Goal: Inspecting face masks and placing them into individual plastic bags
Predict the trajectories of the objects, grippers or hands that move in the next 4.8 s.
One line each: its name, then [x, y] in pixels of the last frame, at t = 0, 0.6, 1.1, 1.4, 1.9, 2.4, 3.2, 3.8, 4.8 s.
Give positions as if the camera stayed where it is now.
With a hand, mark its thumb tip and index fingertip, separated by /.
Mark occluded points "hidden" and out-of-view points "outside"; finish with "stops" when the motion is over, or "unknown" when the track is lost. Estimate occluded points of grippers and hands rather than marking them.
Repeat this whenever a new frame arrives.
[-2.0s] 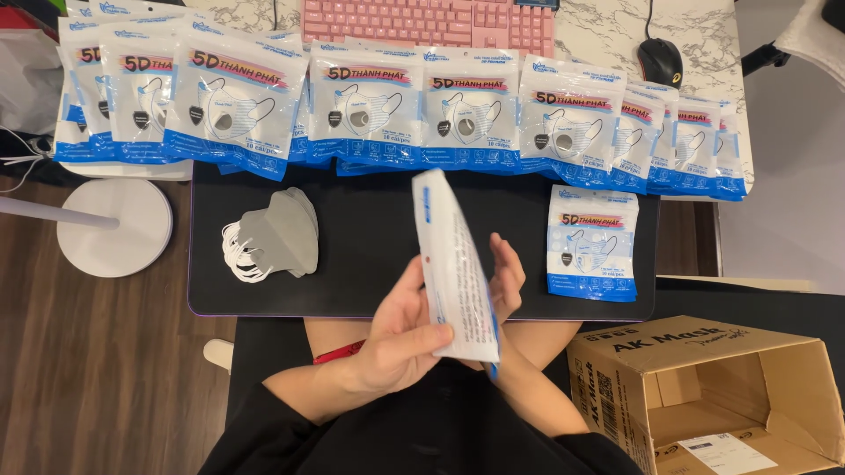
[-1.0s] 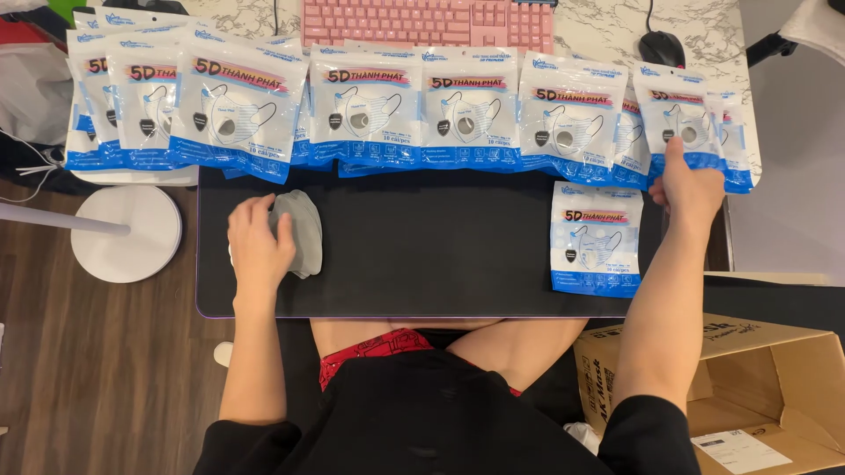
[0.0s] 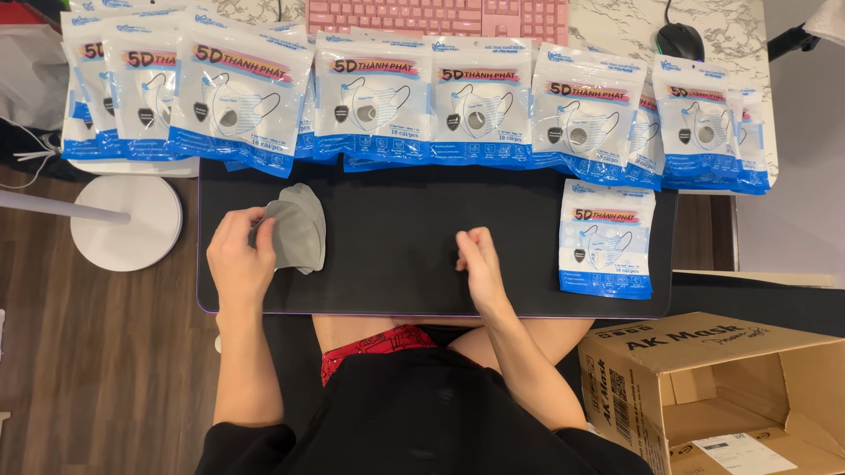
gray face mask: [288, 234] [342, 246] [418, 263] [433, 252] [441, 242] [443, 239] [447, 242] hidden hidden
gray face mask: hidden hidden hidden hidden hidden hidden [292, 237] [447, 245] [444, 246]
left hand: [269, 217]/[265, 214] [330, 234]/[322, 224] [413, 237]/[410, 218] [432, 231]/[427, 211] [283, 207]/[276, 196] [283, 213]/[274, 198] [274, 222]/[269, 224] [444, 222]/[445, 210] [345, 200]/[343, 192]
right hand: [463, 232]/[465, 247] [481, 241]/[466, 222] [469, 243]/[462, 225] [437, 249]/[426, 233] [449, 243]/[440, 213] [519, 214]/[441, 200] [472, 229]/[442, 208] [481, 223]/[443, 216] [448, 241]/[435, 218]

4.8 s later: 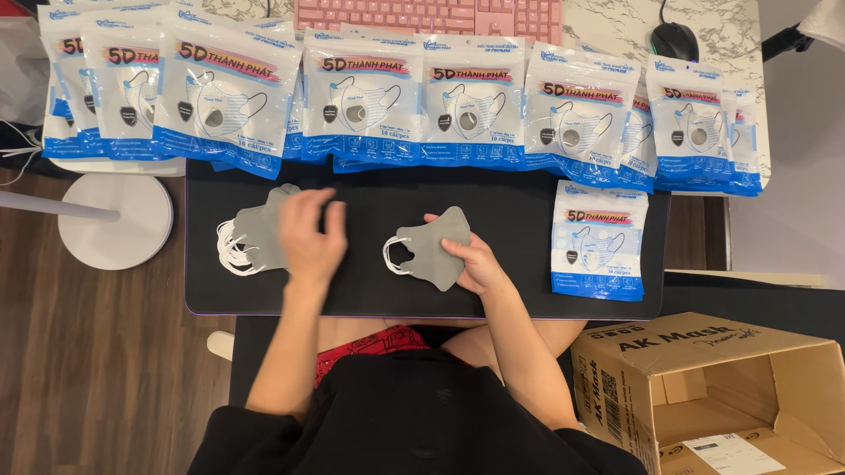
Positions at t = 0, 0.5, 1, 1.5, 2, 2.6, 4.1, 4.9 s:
gray face mask: hidden hidden [281, 233] [282, 237] [434, 250] [444, 248] [434, 248] [455, 233]
gray face mask: hidden hidden hidden hidden [281, 232] [281, 232] [281, 232] [422, 261]
left hand: [335, 201]/[333, 193] [281, 204]/[271, 193] [273, 207]/[263, 201] [265, 217]/[262, 219] [435, 225]/[438, 215] [440, 225]/[438, 217] [269, 209]/[261, 206] [409, 238]/[410, 217]

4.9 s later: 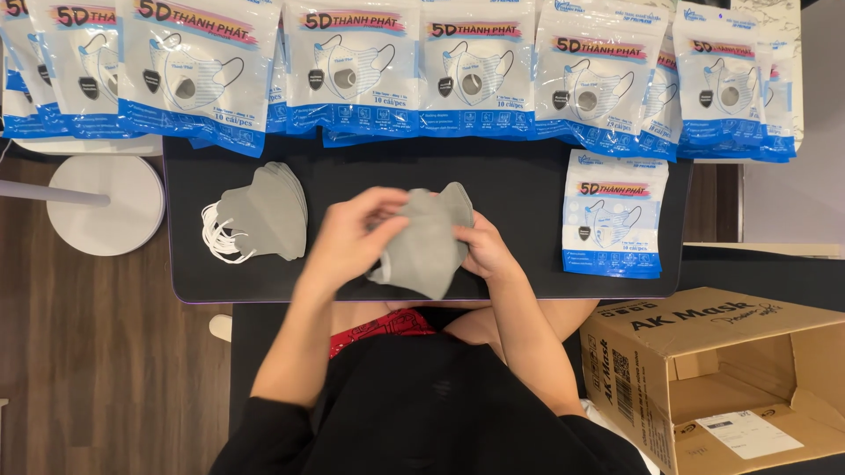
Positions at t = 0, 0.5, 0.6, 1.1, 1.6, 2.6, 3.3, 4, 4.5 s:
gray face mask: [422, 244] [446, 229] [446, 229] [440, 229] [434, 229] [433, 230] hidden hidden hidden
gray face mask: [264, 215] [264, 215] [264, 215] [264, 215] [264, 215] [271, 214] [447, 234] [448, 229] [436, 227]
left hand: [408, 219]/[408, 195] [439, 203]/[443, 189] [439, 204]/[442, 190] [431, 216]/[435, 190] [279, 183]/[275, 167] [252, 188]/[248, 195] [443, 201]/[442, 192] [447, 201]/[442, 190] [286, 177]/[277, 172]
right hand: [445, 230]/[438, 208] [474, 196]/[444, 197] [461, 211]/[438, 203] [441, 227]/[434, 211] [437, 227]/[429, 203] [438, 232]/[428, 201] [447, 231]/[440, 216] [440, 226]/[438, 212] [441, 226]/[437, 209]

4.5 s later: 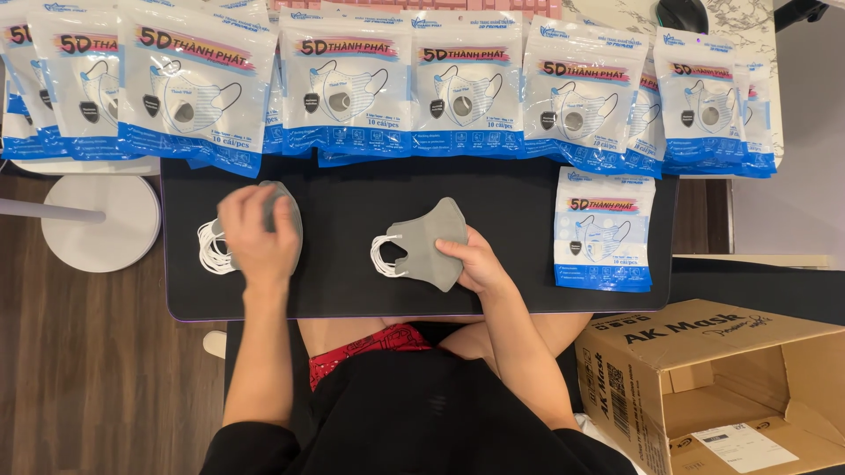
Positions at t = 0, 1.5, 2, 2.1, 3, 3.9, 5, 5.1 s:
gray face mask: [279, 230] [279, 230] [279, 230] [279, 230] [372, 255] [441, 243] [431, 243] [430, 244]
left hand: [283, 196]/[274, 191] [255, 208]/[252, 198] [263, 204]/[253, 199] [262, 203]/[256, 199] [358, 238]/[348, 201] [431, 225]/[429, 206] [266, 210]/[262, 197] [267, 210]/[258, 194]

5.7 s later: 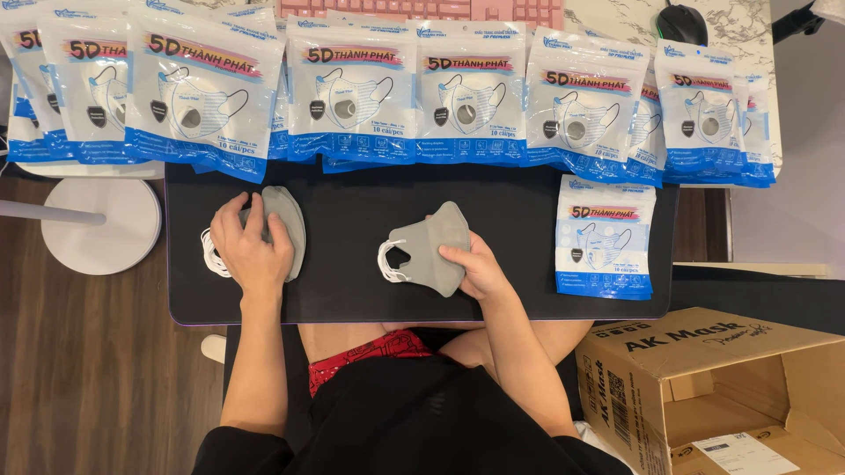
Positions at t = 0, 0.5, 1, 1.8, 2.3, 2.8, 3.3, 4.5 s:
gray face mask: [279, 234] [279, 233] [357, 252] [443, 249] [445, 249] [436, 247] stops
gray face mask: hidden hidden hidden [276, 233] [276, 233] [276, 233] [276, 233] [302, 228]
left hand: [269, 213]/[261, 199] [269, 218]/[247, 203] [337, 236]/[321, 248] [431, 231]/[435, 206] [436, 234]/[433, 207] [259, 210]/[259, 194] [262, 214]/[257, 198] [277, 221]/[271, 210]
right hand: [436, 244]/[433, 227] [436, 244]/[433, 227] [435, 243]/[432, 227] [464, 230]/[441, 222] [437, 246]/[436, 233] stops

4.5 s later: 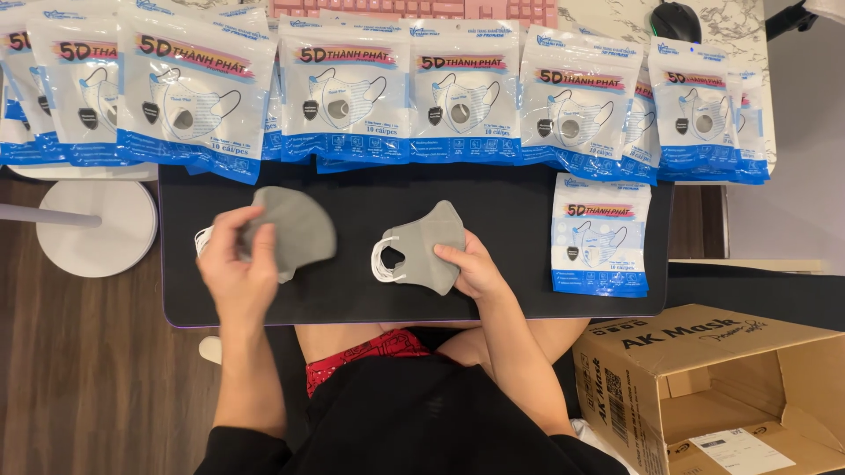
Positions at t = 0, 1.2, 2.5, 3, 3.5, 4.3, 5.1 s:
gray face mask: [293, 230] [437, 248] [428, 248] [427, 247] [446, 231] hidden hidden
gray face mask: hidden [265, 236] [265, 236] [271, 236] [405, 256] [439, 246] [428, 247]
left hand: [268, 223]/[263, 212] [427, 230]/[424, 215] [251, 210]/[246, 207] [245, 218]/[244, 227] [392, 237]/[385, 210] [427, 224]/[423, 215] [268, 206]/[260, 198]

